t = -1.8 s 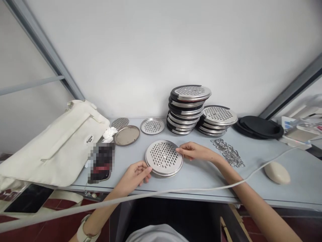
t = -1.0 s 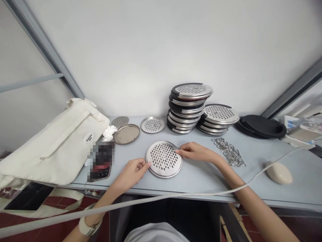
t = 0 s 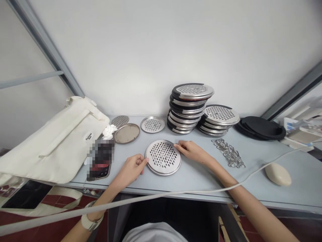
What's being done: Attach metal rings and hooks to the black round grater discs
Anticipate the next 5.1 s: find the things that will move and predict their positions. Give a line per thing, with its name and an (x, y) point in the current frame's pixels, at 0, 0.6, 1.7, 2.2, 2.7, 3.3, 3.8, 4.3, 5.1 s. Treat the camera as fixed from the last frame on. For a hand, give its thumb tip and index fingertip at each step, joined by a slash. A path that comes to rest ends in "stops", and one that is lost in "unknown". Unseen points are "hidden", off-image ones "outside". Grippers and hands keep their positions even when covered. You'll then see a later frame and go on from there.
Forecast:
perforated round metal disc: (163, 156) (163, 155) (163, 157) (163, 156) (165, 157) (169, 160) (169, 160) (172, 157) (168, 158)
black round plastic holder: (262, 126) (262, 126) (262, 126) (260, 124) (264, 111) (180, 132) (130, 159) (138, 159) (153, 162)
left hand: (149, 158)/(145, 167) (150, 156)/(152, 152) (155, 162)/(160, 154) (155, 162)/(159, 155) (159, 164)/(162, 155) (171, 172)/(159, 144) (116, 151)/(113, 146) (128, 155)/(125, 149) (146, 158)/(143, 150)
right hand: (175, 145)/(183, 152) (174, 144)/(177, 143) (189, 134)/(194, 136) (255, 128)/(266, 128) (266, 113)/(268, 115) (171, 136)/(176, 139) (165, 140)/(168, 145) (174, 143)/(184, 149) (172, 143)/(181, 148)

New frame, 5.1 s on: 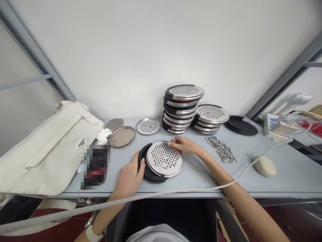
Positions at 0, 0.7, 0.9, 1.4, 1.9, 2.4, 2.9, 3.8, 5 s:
left hand: (143, 160)/(140, 152) (143, 162)/(141, 150) (143, 162)/(141, 151) (142, 163)/(141, 152) (144, 163)/(141, 151) (143, 163)/(141, 152) (144, 162)/(142, 151) (147, 167)/(142, 152) (151, 179)/(143, 150)
right hand: (168, 144)/(177, 148) (171, 149)/(172, 146) (171, 154)/(172, 147) (172, 155)/(164, 140) (166, 156)/(164, 142) (170, 155)/(168, 140) (172, 154)/(166, 139) (183, 168)/(168, 144) (179, 167)/(166, 147)

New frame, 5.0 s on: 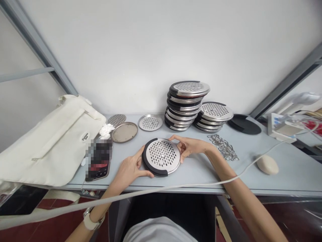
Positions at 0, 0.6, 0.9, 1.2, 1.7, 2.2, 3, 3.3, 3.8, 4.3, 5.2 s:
perforated round metal disc: (163, 155) (162, 154) (162, 153) (162, 144) (156, 136) (156, 136) (159, 154) (159, 159) (160, 161) (159, 161) (159, 157)
black round plastic holder: (155, 159) (154, 159) (155, 157) (154, 151) (153, 147) (153, 147) (152, 158) (152, 160) (153, 161) (154, 160) (152, 157)
left hand: (153, 174)/(146, 145) (153, 176)/(145, 143) (150, 169)/(153, 152) (148, 162)/(148, 150) (139, 152)/(138, 144) (143, 151)/(138, 145) (144, 162)/(143, 145) (142, 163)/(145, 146) (141, 155)/(145, 146) stops
right hand: (181, 162)/(168, 143) (181, 165)/(169, 139) (178, 165)/(171, 146) (174, 154)/(171, 138) (165, 146)/(164, 132) (165, 146)/(163, 133) (175, 161)/(166, 150) (173, 172)/(163, 156) (172, 182)/(166, 153) (169, 180)/(166, 153) (168, 151)/(172, 152)

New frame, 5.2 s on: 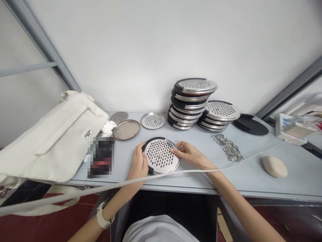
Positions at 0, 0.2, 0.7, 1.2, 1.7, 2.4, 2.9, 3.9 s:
perforated round metal disc: (162, 156) (161, 155) (161, 153) (162, 156) (162, 156) (159, 156) (159, 160) (162, 147)
left hand: (145, 154)/(146, 143) (144, 153)/(146, 143) (144, 152)/(144, 140) (147, 148)/(147, 143) (145, 147)/(146, 143) (142, 149)/(143, 143) (140, 151)/(143, 145) (141, 149)/(151, 154)
right hand: (171, 150)/(174, 151) (171, 150)/(174, 155) (172, 147)/(173, 151) (172, 154)/(172, 149) (172, 153)/(169, 149) (177, 142)/(169, 146) (177, 146)/(170, 141) (174, 155)/(175, 151)

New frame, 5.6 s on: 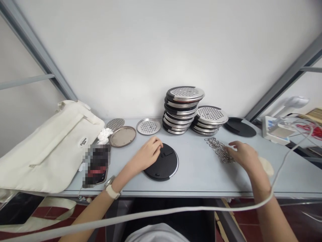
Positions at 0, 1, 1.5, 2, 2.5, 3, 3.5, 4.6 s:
small metal hook with ring: hidden (223, 148) (226, 145) (198, 138) (164, 137) (165, 137) (166, 137) (173, 142)
left hand: (159, 148)/(164, 149) (166, 141)/(165, 144) (164, 143)/(162, 145) (164, 140)/(162, 143) (162, 137)/(164, 137) (164, 136)/(166, 137) (165, 135)/(166, 135) (172, 157)/(167, 152)
right hand: (226, 145)/(229, 145) (223, 147)/(225, 151) (224, 146)/(226, 152) (195, 142)/(195, 138) (166, 136)/(167, 140) (167, 138)/(166, 140) (170, 139)/(165, 141) (175, 143)/(181, 148)

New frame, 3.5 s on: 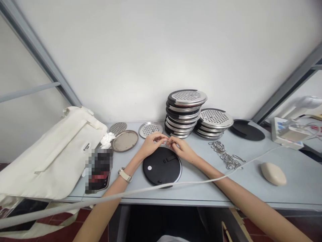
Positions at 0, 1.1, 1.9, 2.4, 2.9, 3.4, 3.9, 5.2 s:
small metal hook with ring: (169, 141) (175, 147) (171, 146) (172, 148) (171, 150) (172, 151) (172, 152) (171, 150)
left hand: (167, 139)/(169, 140) (175, 162)/(170, 157) (171, 154)/(170, 147) (171, 154)/(168, 151) (171, 156)/(170, 152) stops
right hand: (172, 144)/(167, 146) (178, 148)/(183, 153) (172, 148)/(178, 152) (173, 149)/(178, 153) (173, 151)/(178, 155) (173, 152)/(178, 158) (173, 153)/(177, 159) (172, 152)/(176, 156)

